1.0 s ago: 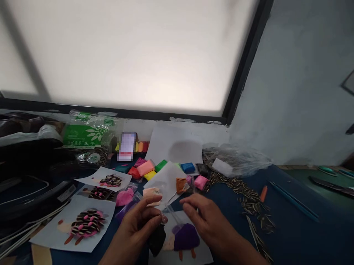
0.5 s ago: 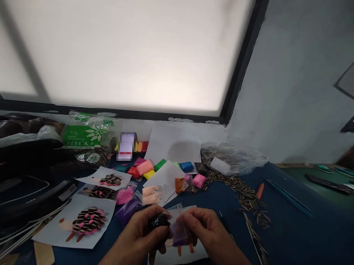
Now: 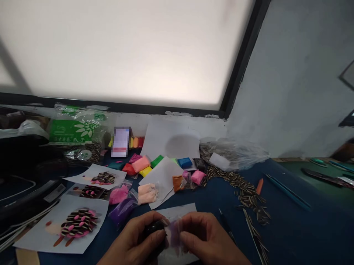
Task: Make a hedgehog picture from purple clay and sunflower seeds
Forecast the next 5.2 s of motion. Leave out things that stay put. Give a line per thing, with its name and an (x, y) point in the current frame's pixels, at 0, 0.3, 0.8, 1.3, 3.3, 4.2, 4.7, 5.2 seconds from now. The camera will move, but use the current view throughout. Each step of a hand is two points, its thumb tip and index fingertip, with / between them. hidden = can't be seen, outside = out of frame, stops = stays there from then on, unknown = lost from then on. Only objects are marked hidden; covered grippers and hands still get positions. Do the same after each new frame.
clear bag of black clay: (161, 232) (163, 234) (159, 232) (164, 229) (167, 235) (166, 240) (165, 238) (162, 231)
left hand: (170, 228)/(170, 229) (174, 233)/(173, 233) (175, 232)/(170, 231) (172, 241)/(171, 221) (167, 226)/(172, 217) (171, 226)/(171, 237) (176, 236)/(175, 233) (172, 225)/(166, 222)
right hand: (173, 235)/(171, 235) (174, 239)/(180, 241) (172, 243)/(173, 245) (175, 226)/(184, 222) (177, 226)/(178, 240) (174, 250)/(167, 247) (174, 242)/(172, 253) (179, 233)/(176, 237)

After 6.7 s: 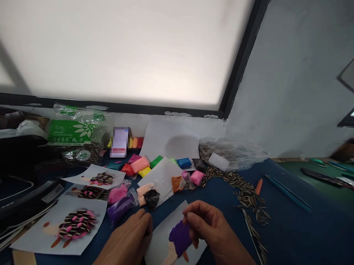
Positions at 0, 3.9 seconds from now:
left hand: (143, 234)/(147, 241) (163, 208)/(156, 233)

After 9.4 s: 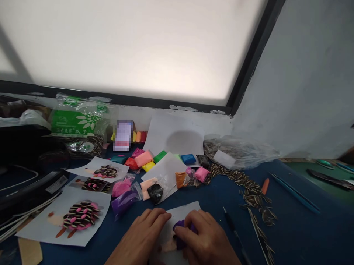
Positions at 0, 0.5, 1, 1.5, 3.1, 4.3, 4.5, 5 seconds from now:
left hand: outside/(172, 218) outside/(172, 217) outside/(172, 217) outside/(173, 225) outside/(173, 226) unknown
right hand: (188, 235)/(180, 239) (185, 239)/(177, 241) (187, 237)/(179, 240) (184, 235)/(181, 242) (181, 234)/(177, 241) (181, 240)/(174, 244) (182, 238)/(174, 244) (190, 241)/(186, 247)

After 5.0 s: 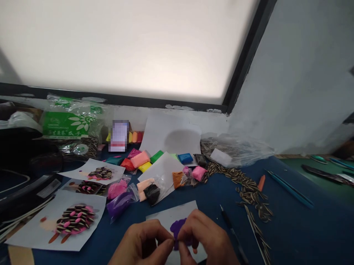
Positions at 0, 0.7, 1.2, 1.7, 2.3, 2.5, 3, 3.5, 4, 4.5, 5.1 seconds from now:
right hand: (186, 241)/(182, 247) (181, 243)/(181, 247) (175, 232)/(181, 241) (170, 243)/(174, 250) (176, 224)/(181, 245) (177, 221)/(181, 244) (175, 227)/(185, 248) (177, 235)/(178, 242) (181, 237)/(175, 241) (178, 233)/(175, 241) (177, 229)/(173, 240)

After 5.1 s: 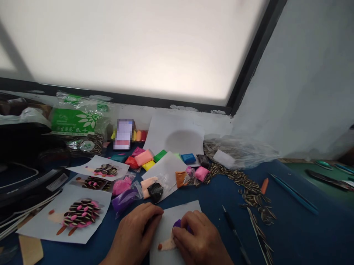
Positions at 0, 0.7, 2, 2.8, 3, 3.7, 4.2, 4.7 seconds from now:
clear bag of black clay: (156, 191) (156, 191) (156, 191) (156, 191) (156, 191) (158, 190) (164, 203) (169, 217)
left hand: (159, 213)/(164, 217) (157, 214)/(163, 218) (158, 214)/(163, 217) (165, 206)/(153, 223) (177, 223)/(168, 248) (155, 193)/(160, 177) (165, 210)/(170, 195) (178, 220)/(176, 211)
right hand: (180, 228)/(176, 238) (180, 235)/(180, 247) (188, 233)/(178, 242) (190, 217)/(184, 225) (177, 245)/(173, 236) (183, 227)/(182, 230) (196, 204)/(193, 208) (195, 207)/(194, 212)

